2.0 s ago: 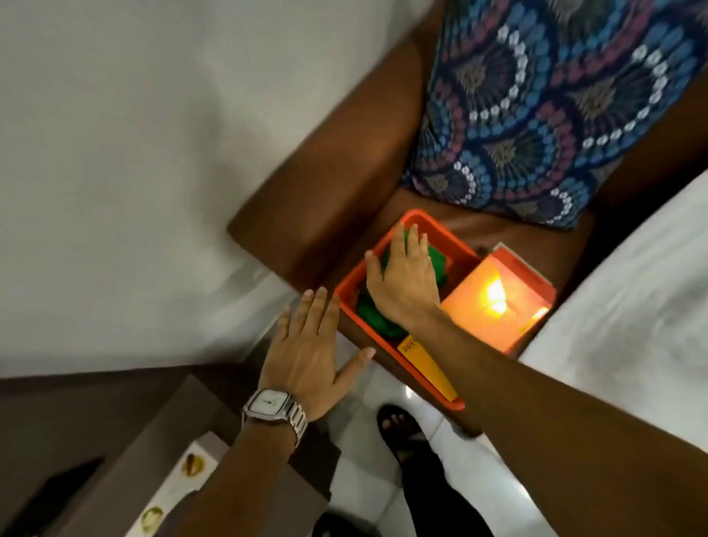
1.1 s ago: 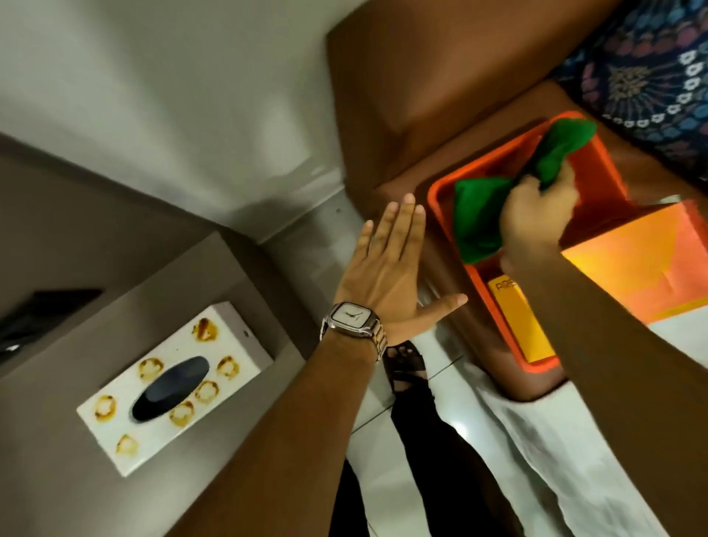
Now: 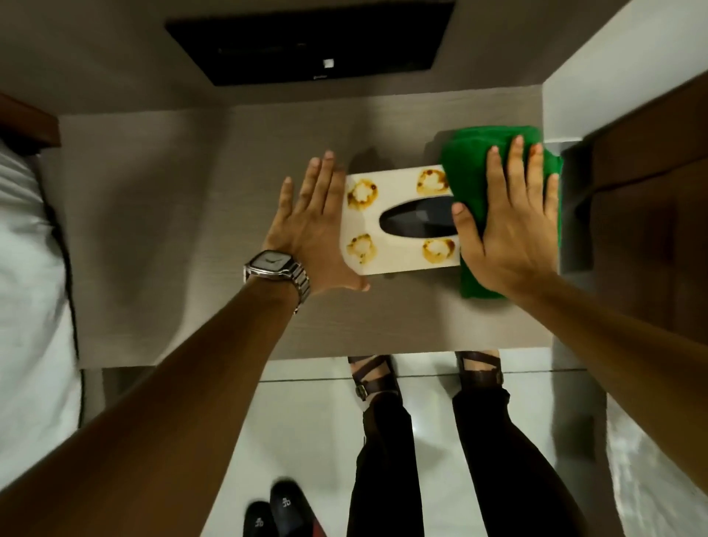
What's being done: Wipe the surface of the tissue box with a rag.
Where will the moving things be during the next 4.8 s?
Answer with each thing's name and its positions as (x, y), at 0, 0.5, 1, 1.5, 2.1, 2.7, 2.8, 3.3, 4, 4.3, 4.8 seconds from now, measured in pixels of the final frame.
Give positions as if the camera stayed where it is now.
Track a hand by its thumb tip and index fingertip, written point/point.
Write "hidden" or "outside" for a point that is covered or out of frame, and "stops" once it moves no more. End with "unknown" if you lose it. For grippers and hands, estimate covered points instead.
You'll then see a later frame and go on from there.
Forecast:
green rag: (498, 205) (495, 191) (507, 181) (487, 175) (409, 199) (504, 197) (496, 170) (478, 173) (494, 180) (470, 204) (408, 205)
left hand: (372, 284)/(338, 164) (360, 285)/(335, 168) (359, 286)/(337, 169) (358, 287)/(337, 169) (359, 288)/(339, 169) (358, 287)/(337, 166) (360, 286)/(338, 166) stops
right hand: (460, 204)/(500, 151) (469, 208)/(490, 157) (489, 178)/(522, 136) (427, 180)/(455, 135) (404, 231)/(412, 179) (471, 201)/(499, 152) (455, 160)/(493, 117) (430, 190)/(458, 141) (485, 184)/(511, 136) (466, 227)/(480, 175) (413, 184)/(424, 142)

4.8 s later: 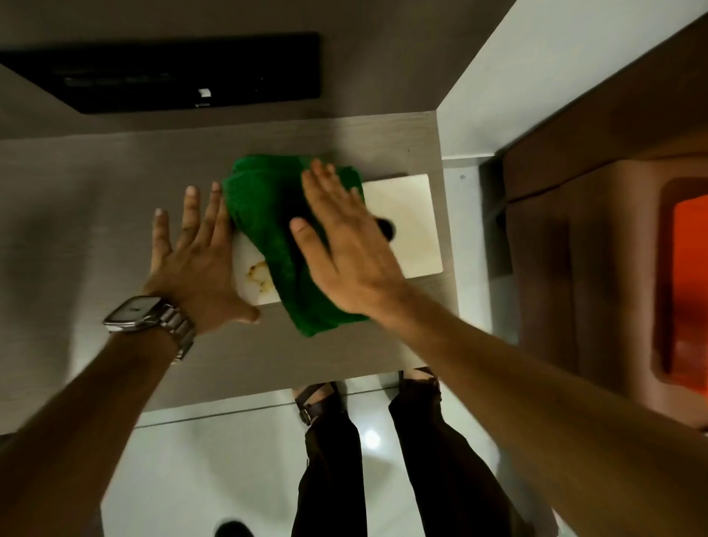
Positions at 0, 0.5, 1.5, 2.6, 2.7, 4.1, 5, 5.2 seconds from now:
green rag: (297, 238) (309, 232) (242, 237) (303, 246) (274, 256) (320, 221) (404, 217) (360, 208)
left hand: (270, 315)/(223, 187) (358, 240)/(326, 189) (288, 221)/(251, 181) (345, 258)/(331, 209) (300, 265)/(282, 217) (372, 223)/(361, 170) (278, 312)/(237, 191) (278, 310)/(238, 189)
right hand: (303, 216)/(317, 171) (393, 180)/(405, 140) (371, 187)/(388, 141) (369, 186)/(399, 136) (367, 188)/(398, 136) (381, 181)/(402, 136) (342, 235)/(354, 182) (279, 211)/(301, 162)

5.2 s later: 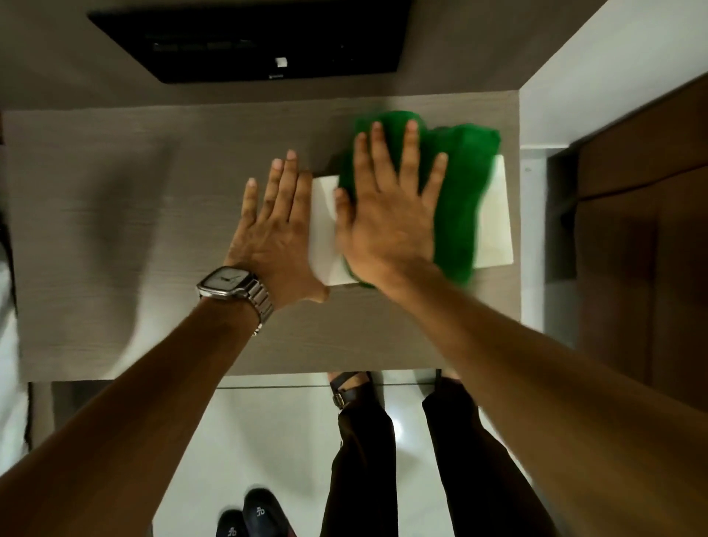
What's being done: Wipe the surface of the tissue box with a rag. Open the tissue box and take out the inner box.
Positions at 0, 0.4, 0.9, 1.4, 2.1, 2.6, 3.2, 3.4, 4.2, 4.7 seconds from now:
green rag: (423, 194) (467, 192) (461, 205) (461, 213) outside outside outside stops
white tissue box cover with oval slot: (404, 221) (404, 221) (404, 221) (404, 221) (404, 221) (404, 221) (404, 221) (404, 221) (399, 225) (403, 204)
left hand: (330, 292)/(303, 166) (330, 296)/(306, 165) (327, 297)/(305, 166) (332, 300)/(304, 168) (513, 300)/(499, 195) outside (684, 271)/outside (513, 229)/(517, 144) (348, 222)/(315, 237) (346, 207)/(298, 214)
right hand: (343, 191)/(369, 140) (406, 179)/(440, 130) (379, 205)/(401, 151) (407, 225)/(415, 168) outside outside outside (631, 204)/(620, 186) (450, 215)/(483, 212) (459, 195)/(494, 188)

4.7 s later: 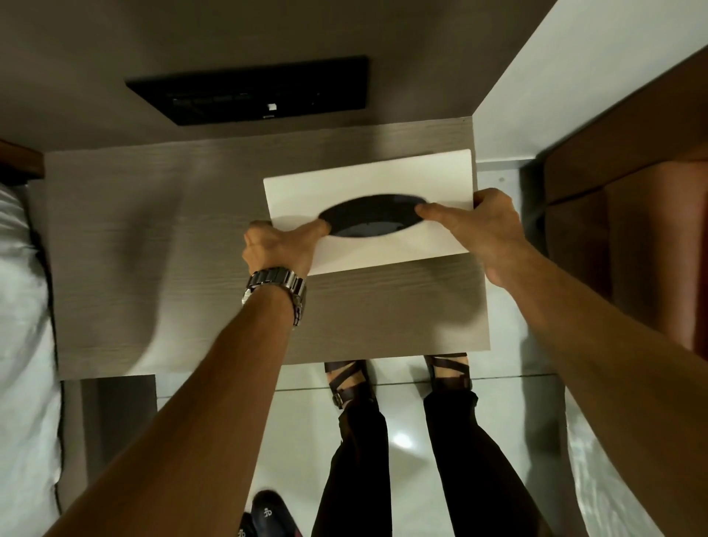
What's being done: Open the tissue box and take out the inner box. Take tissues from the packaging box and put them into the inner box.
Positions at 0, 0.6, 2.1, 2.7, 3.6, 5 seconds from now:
white tissue box cover with oval slot: (372, 214) (382, 317) (381, 299) stops
left hand: (328, 218)/(290, 225) (339, 316)/(308, 320) outside outside outside outside
right hand: (419, 205)/(450, 198) (426, 310)/(465, 289) outside outside outside outside

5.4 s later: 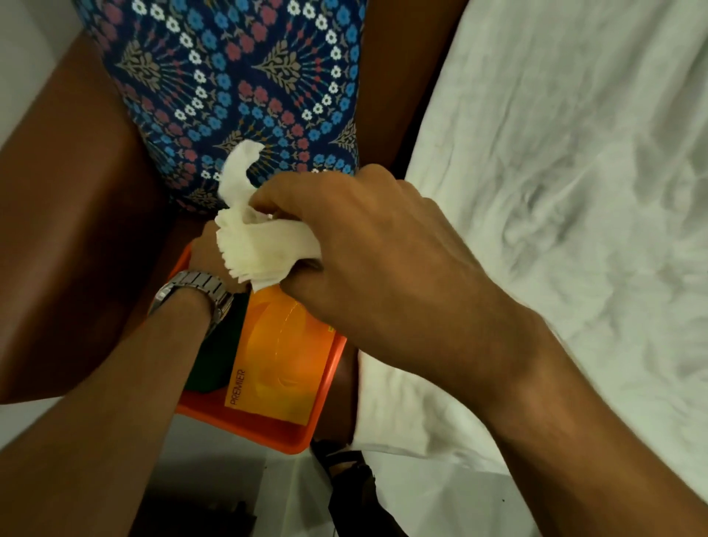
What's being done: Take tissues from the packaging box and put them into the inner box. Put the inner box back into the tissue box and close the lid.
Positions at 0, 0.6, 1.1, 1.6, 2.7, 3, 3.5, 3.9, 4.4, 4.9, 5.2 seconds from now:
orange tissue packaging box: (344, 260) (368, 219) (368, 219) hidden hidden hidden hidden hidden hidden hidden hidden
stack of white tissues: (263, 233) outside outside outside outside outside stops
right hand: (274, 266)/(266, 222) outside/(10, 533) outside outside outside outside outside outside outside outside outside

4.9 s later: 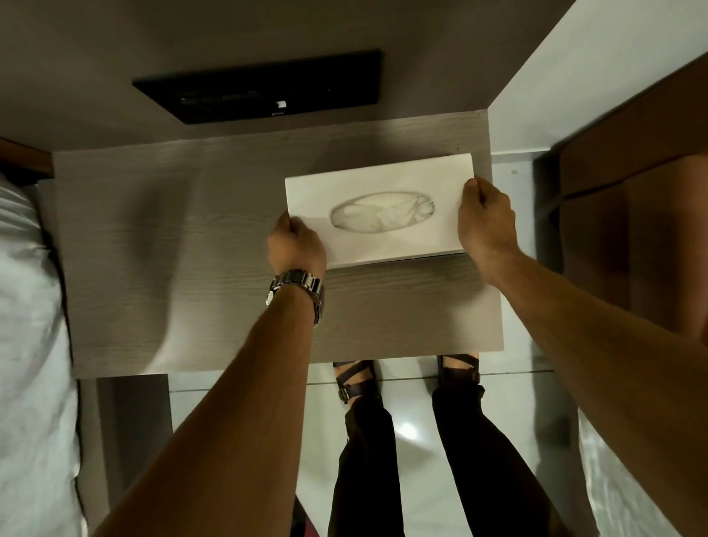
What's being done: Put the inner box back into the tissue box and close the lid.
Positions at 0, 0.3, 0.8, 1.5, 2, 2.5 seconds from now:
white tissue box cover with oval slot: (382, 211) (385, 218) (386, 222) (386, 229) stops
stack of white tissues: (383, 211) (383, 211) (383, 211) (383, 211) (366, 235) (366, 244)
left hand: (291, 225)/(304, 215) (294, 242)/(312, 225) (294, 240)/(312, 226) (334, 232)/(296, 213) (354, 289)/(321, 180) (353, 289)/(323, 185)
right hand: (476, 180)/(455, 182) (479, 187)/(457, 184) (477, 193)/(459, 190) (459, 200)/(462, 184) (385, 228)/(392, 214) (385, 218)/(385, 214)

